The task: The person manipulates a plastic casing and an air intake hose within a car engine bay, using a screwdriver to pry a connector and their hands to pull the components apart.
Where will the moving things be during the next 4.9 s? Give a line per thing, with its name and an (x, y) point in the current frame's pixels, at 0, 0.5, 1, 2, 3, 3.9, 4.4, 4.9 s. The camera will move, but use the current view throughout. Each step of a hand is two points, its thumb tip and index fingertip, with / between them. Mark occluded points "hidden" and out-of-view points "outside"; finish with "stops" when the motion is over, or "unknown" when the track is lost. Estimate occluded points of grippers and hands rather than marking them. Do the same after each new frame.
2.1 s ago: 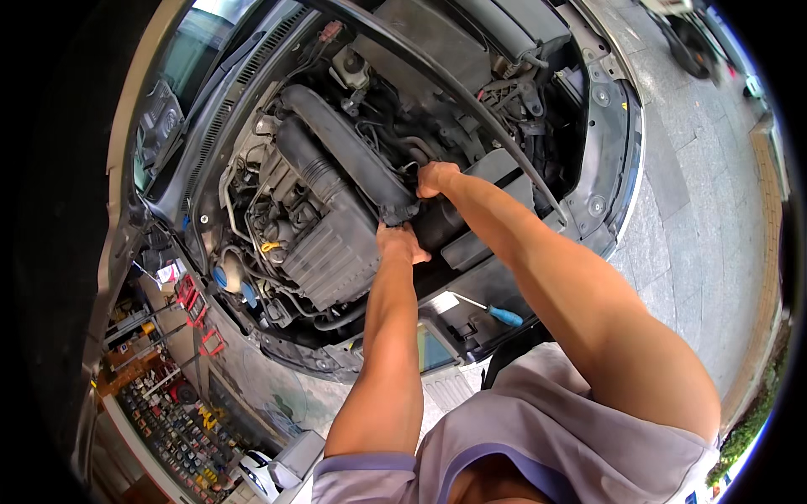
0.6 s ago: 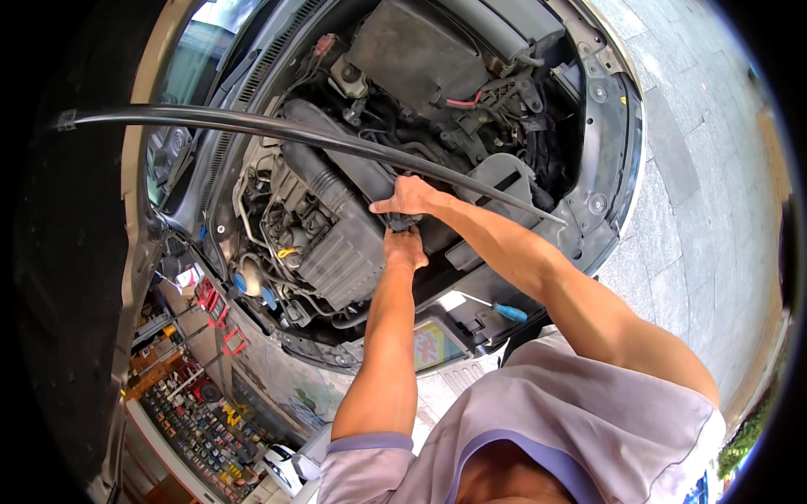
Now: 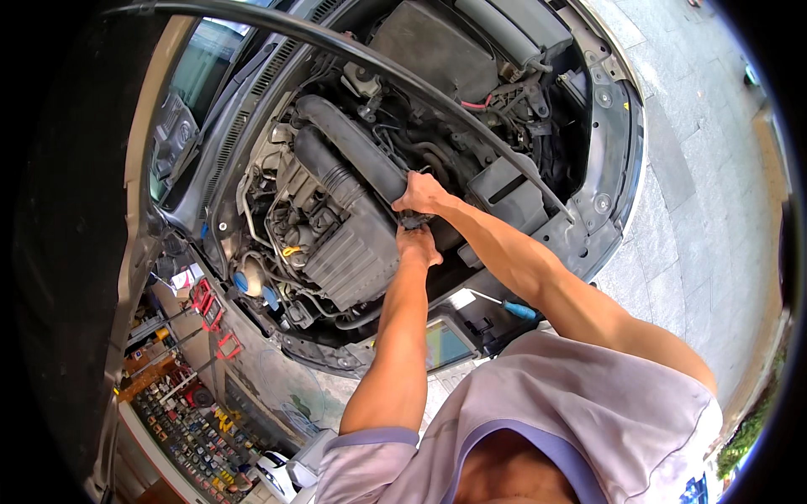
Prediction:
blue-handled screwdriver: (508, 306) (508, 306) (508, 306) (508, 306) (508, 306) (498, 318) (476, 281) (443, 252)
left hand: (436, 259)/(419, 225) (433, 250)/(422, 222) (436, 249)/(424, 220) (433, 250)/(422, 226) (428, 248)/(418, 233) (362, 180)/(350, 180) (375, 167)/(346, 161) (383, 189)/(361, 142)
right hand: (391, 212)/(412, 186) (392, 205)/(412, 176) (392, 203)/(413, 174) (389, 203)/(411, 174) (511, 334)/(510, 316) (514, 335)/(515, 316) (485, 297)/(492, 272) (443, 264)/(445, 248)

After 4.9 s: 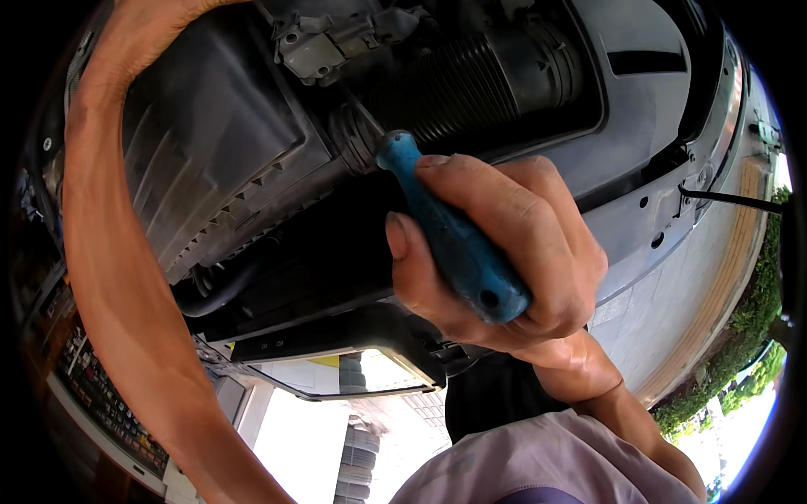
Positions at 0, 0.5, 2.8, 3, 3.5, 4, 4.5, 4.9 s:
blue-handled screwdriver: (414, 176) (355, 183) (345, 138) (344, 137) (342, 135) hidden hidden hidden
right hand: (403, 220)/(429, 163) (374, 198)/(356, 136) (394, 199)/(403, 178) (398, 198)/(409, 181) (393, 200)/(406, 180) (392, 193)/(392, 197) (385, 198)/(386, 190) (385, 183)/(388, 162)

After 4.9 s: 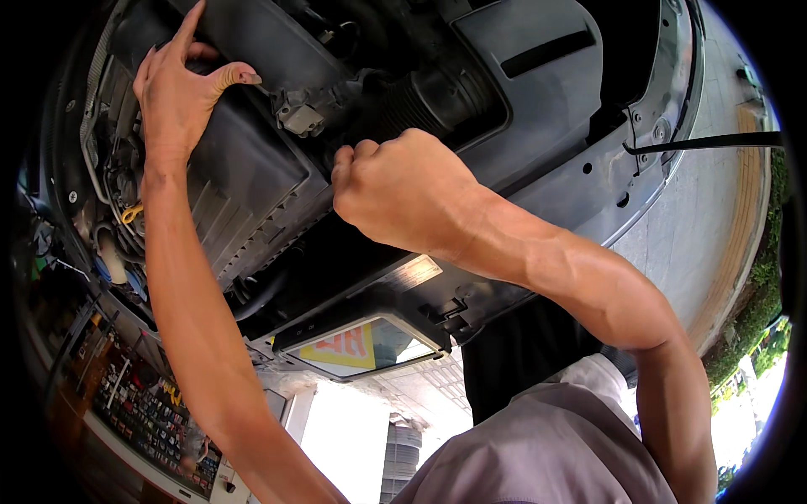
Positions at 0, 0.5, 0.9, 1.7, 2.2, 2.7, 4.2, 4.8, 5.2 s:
blue-handled screwdriver: hidden hidden hidden (338, 153) (349, 161) (360, 174) hidden (439, 115) (466, 131)
left hand: (246, 71)/(209, 5) (249, 77)/outside (253, 94)/(237, 8) (318, 60)/(311, 34) (337, 58)/(316, 44) (339, 44)/(310, 43) (319, 39)/(304, 35) (326, 48)/(317, 44) (308, 56)/(312, 44)
right hand: (371, 194)/(371, 178) (372, 217)/(370, 199) (372, 203)/(349, 163) (370, 179)/(355, 153) (392, 183)/(382, 165) (361, 181)/(365, 179) (360, 172)/(372, 172) (455, 152)/(431, 108) (500, 166)/(491, 127)

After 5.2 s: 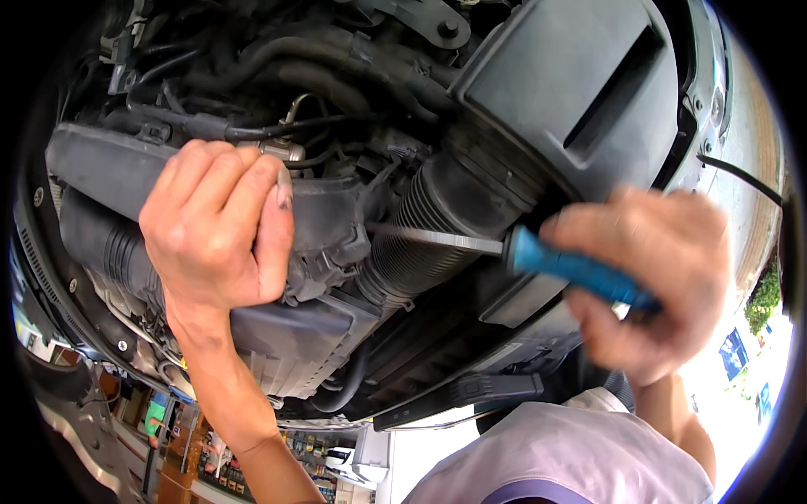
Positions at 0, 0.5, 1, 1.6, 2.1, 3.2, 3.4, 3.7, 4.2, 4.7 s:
blue-handled screwdriver: (532, 253) (435, 288) (400, 274) (399, 291) (401, 318) (397, 310) (398, 307) (396, 303) (377, 303) (381, 299)
left hand: (274, 190)/(269, 170) (307, 194)/(288, 165) (299, 185)/(287, 184) (298, 188)/(284, 192) (291, 191)/(280, 189) (301, 183)/(287, 186) (304, 180)/(290, 187) (304, 175)/(290, 186) (291, 189)/(282, 199) (292, 186)/(284, 192)
right hand: (584, 303)/(564, 237) (472, 354)/(460, 281) (448, 359)/(421, 277) (384, 357)/(407, 255) (379, 367)/(389, 339) (366, 327)/(365, 341) (367, 319)/(369, 342) (365, 315)/(364, 340) (359, 316)/(350, 338) (366, 312)/(353, 335)

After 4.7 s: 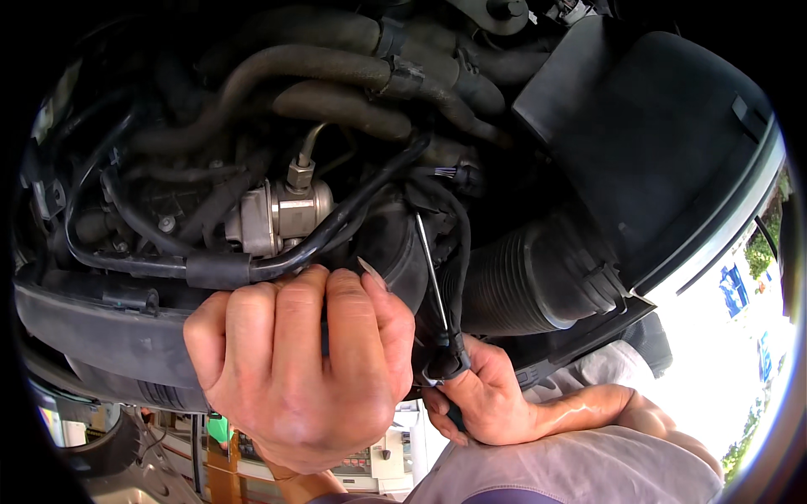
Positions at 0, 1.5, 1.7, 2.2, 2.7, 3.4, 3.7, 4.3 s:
blue-handled screwdriver: (448, 338) (513, 342) (500, 344) (469, 335) (438, 386) hidden hidden hidden
left hand: (345, 273)/(338, 284) (328, 174)/(250, 221) (298, 165)/(211, 123) (322, 153)/(207, 230) (307, 212)/(226, 257) (329, 199)/(242, 179) (337, 196)/(251, 201) (325, 207)/(243, 208)
right hand: (438, 359)/(424, 375) (522, 359)/(533, 338) (526, 352)/(528, 338) (493, 343)/(501, 343) (479, 346)/(490, 349) (484, 364)/(497, 364) (496, 365)/(512, 364) (483, 364)/(502, 363)

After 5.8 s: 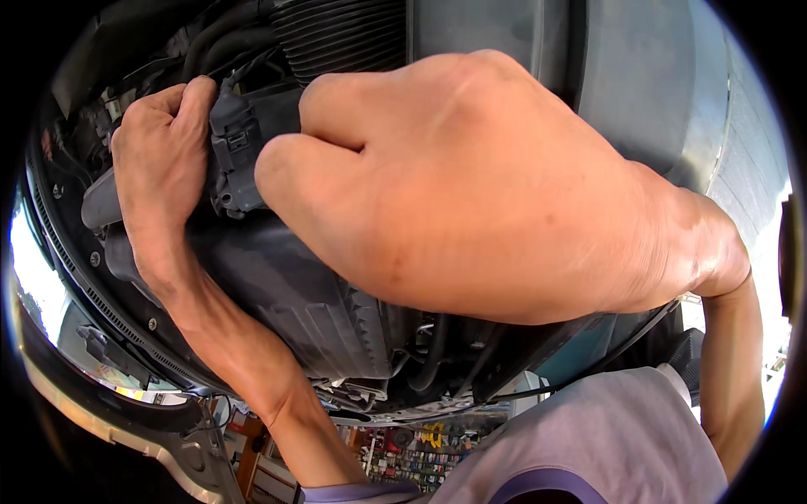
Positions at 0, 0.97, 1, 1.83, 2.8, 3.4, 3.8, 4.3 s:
blue-handled screwdriver: hidden (414, 268) (436, 265) (358, 232) hidden hidden hidden hidden
left hand: (200, 80)/(185, 120) (199, 79)/(188, 113) (198, 79)/(187, 113) (212, 75)/(193, 108) (205, 69)/(194, 97) (197, 82)/(187, 111) (203, 80)/(197, 108) (205, 77)/(197, 109)
right hand: (388, 201)/(396, 199) (401, 244)/(383, 232) (403, 248)/(386, 235) (356, 228)/(304, 189) (451, 203)/(410, 184) (427, 218)/(399, 207) (373, 191)/(361, 185) (382, 159)/(384, 155)

